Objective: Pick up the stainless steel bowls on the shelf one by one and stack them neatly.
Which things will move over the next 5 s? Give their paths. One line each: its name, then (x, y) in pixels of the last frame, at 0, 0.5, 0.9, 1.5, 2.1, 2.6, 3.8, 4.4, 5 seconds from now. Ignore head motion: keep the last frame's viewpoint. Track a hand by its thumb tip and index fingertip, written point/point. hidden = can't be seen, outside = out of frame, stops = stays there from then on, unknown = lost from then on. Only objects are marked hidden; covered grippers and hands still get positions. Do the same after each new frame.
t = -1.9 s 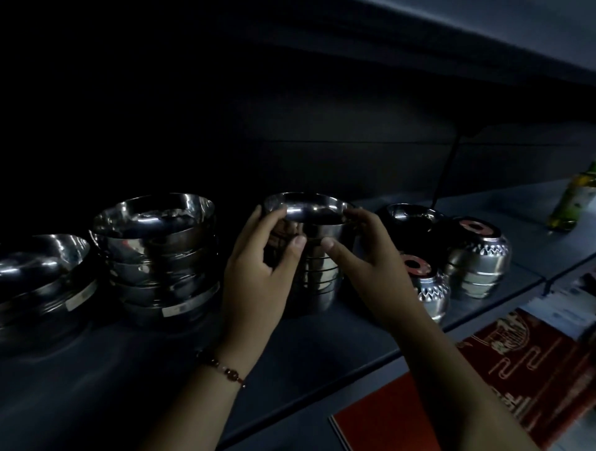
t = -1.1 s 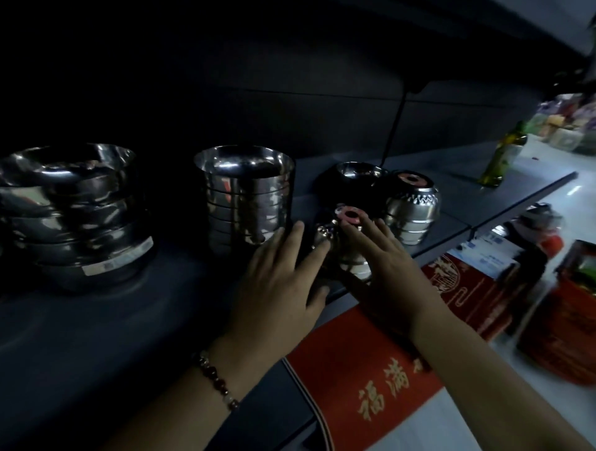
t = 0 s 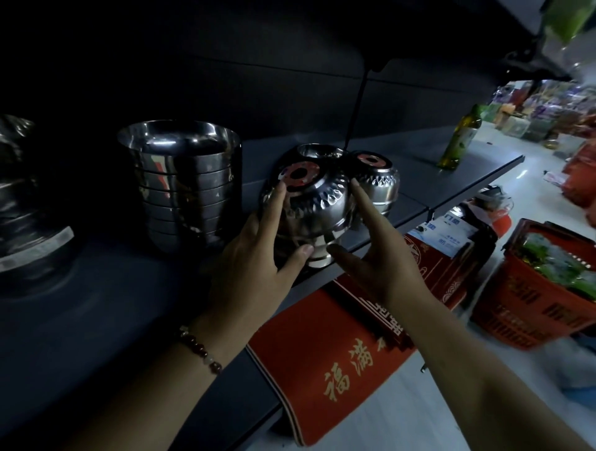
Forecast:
stainless steel bowl with red sticker: (310, 197) (328, 225) (236, 204) (173, 96) (173, 136) (189, 150) stops
stainless steel bowl with red sticker: (319, 253) (319, 253) (319, 253) (319, 253) (319, 253) (319, 253) (322, 228) (350, 241) (229, 152)
left hand: (313, 248)/(281, 180) (305, 305)/(296, 226) (241, 275)/(186, 176) (155, 135)/(59, 40) (155, 166)/(107, 111) (230, 242)/(211, 180) (330, 272)/(319, 206) (352, 338)/(331, 231) (175, 205)/(86, 68)
right hand: (330, 246)/(355, 177) (383, 194)/(370, 226) (307, 185)/(298, 157) (184, 146)/(221, 67) (181, 174)/(198, 107) (229, 244)/(245, 160) (341, 267)/(360, 205) (402, 212)/(382, 255) (225, 216)/(282, 104)

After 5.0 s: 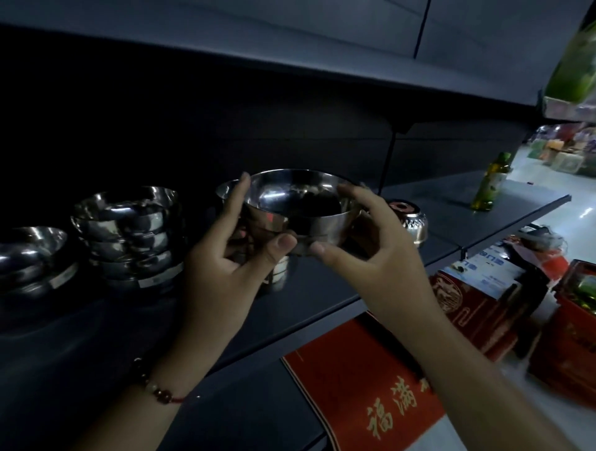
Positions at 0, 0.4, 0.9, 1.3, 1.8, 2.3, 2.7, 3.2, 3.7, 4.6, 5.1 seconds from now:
stainless steel bowl with red sticker: (302, 209) (271, 171) (260, 183) (223, 185) stops
small steel bowl with red sticker: (407, 218) (407, 218) (407, 218) (407, 218) (407, 218) (403, 219) (367, 228) (352, 235) (383, 211) (428, 256) (425, 226)
small steel bowl with red sticker: (401, 244) (401, 244) (401, 244) (401, 244) (401, 244) (398, 243) (362, 254) (353, 262) (359, 264) stops
small steel bowl with red sticker: (400, 256) (400, 256) (400, 256) (400, 256) (400, 256) (401, 255) (366, 266) (350, 276) (355, 267) stops
left hand: (287, 241)/(244, 175) (247, 194)/(221, 150) (246, 197)/(228, 164) (261, 221)/(252, 188) (415, 261)/(412, 216) (403, 248)/(380, 203) (369, 257)/(342, 210) (352, 260)/(325, 213) (374, 243)/(354, 182) (419, 262)/(394, 224) (416, 230)/(403, 207)
right hand: (310, 247)/(337, 185) (268, 205)/(289, 151) (267, 204)/(279, 163) (284, 232)/(293, 174) (438, 275)/(438, 228) (403, 244)/(413, 220) (374, 261)/(392, 225) (356, 274)/(371, 227) (389, 243)/(398, 203) (491, 240)/(469, 226) (428, 244)/(438, 224)

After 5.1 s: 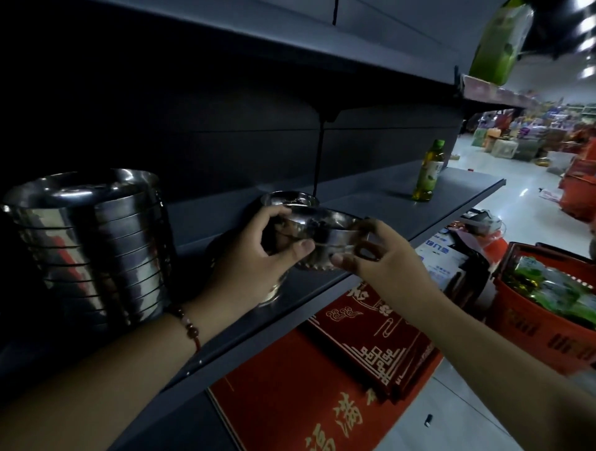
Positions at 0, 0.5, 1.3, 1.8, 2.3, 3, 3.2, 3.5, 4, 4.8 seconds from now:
small steel bowl with red sticker: (319, 237) (302, 179) (314, 213) (310, 222) stops
small steel bowl with red sticker: (267, 284) (267, 284) (267, 284) (259, 251) (252, 257) (242, 234) (258, 221) (280, 223) (299, 255) (312, 192)
small stainless steel bowl: (290, 200) (290, 200) (311, 236) stops
left hand: (312, 242)/(298, 212) (290, 185)/(285, 180) (305, 232)/(300, 221) (273, 279)/(252, 225) (265, 295)/(241, 235) (266, 285)/(232, 219) (275, 273)/(228, 203) (266, 251)/(254, 215) (291, 276)/(259, 218) (297, 199)/(289, 175)
right hand: (330, 258)/(344, 231) (308, 194)/(315, 183) (322, 233)/(327, 211) (266, 279)/(287, 229) (260, 288)/(281, 234) (289, 283)/(284, 207) (294, 259)/(312, 188) (308, 238)/(325, 193) (335, 254)/(326, 240) (323, 206)/(339, 178)

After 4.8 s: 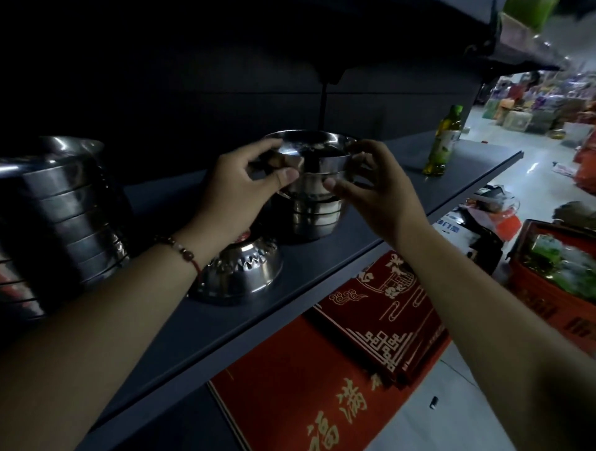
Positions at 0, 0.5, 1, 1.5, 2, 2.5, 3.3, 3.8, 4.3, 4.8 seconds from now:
small steel bowl with red sticker: (312, 164) (316, 181) (311, 181) stops
small steel bowl with red sticker: (238, 267) (238, 267) (238, 267) (238, 267) (238, 267) (235, 256) (274, 273) (280, 266) (253, 252) (304, 174)
left hand: (293, 172)/(283, 142) (304, 189)/(299, 172) (297, 208)/(286, 172) (243, 298)/(227, 238) (242, 293)/(217, 231) (254, 297)/(223, 229) (229, 258)/(250, 260) (272, 319)/(231, 226) (226, 264)/(215, 226) (295, 209)/(268, 148)
right hand: (325, 181)/(345, 145) (327, 194)/(339, 170) (326, 213)/(339, 167) (266, 283)/(286, 214) (260, 299)/(272, 230) (259, 299)/(271, 229) (313, 243)/(306, 207) (330, 262)/(319, 250) (259, 285)/(290, 197) (308, 209)/(330, 163)

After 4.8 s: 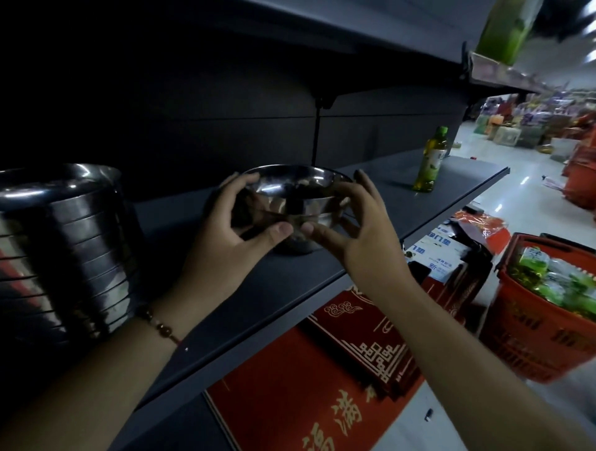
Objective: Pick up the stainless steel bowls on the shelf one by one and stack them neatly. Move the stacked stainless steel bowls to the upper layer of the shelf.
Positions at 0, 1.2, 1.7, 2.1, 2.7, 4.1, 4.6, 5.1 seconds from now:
small steel bowl with red sticker: (296, 198) (305, 185) stops
left hand: (288, 228)/(265, 175) (283, 258)/(271, 210) outside unknown
right hand: (301, 228)/(319, 188) (309, 255)/(312, 196) outside unknown

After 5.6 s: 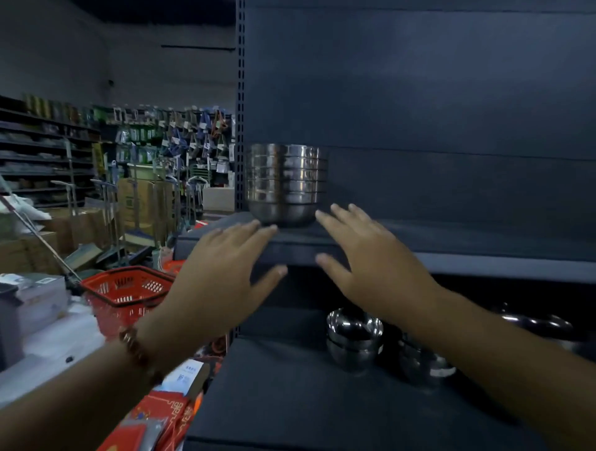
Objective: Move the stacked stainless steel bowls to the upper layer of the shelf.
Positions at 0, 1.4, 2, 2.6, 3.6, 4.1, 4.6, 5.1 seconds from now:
stack of two steel bowls: (354, 338) (355, 338) (351, 373) (403, 434) (394, 204) (381, 200) (385, 202) hidden
left hand: (285, 264)/(273, 226) (357, 357)/(339, 329) (351, 397)/(328, 354) outside/(348, 386) (399, 188)/(376, 190) (380, 192)/(353, 203) (401, 423)/(378, 376) (429, 427)/(411, 379)
right hand: (316, 254)/(316, 207) (370, 345)/(377, 338) (364, 400)/(374, 368) outside/(454, 415) (414, 196)/(418, 194) (391, 196)/(395, 195) (424, 423)/(415, 360) (436, 427)/(441, 380)

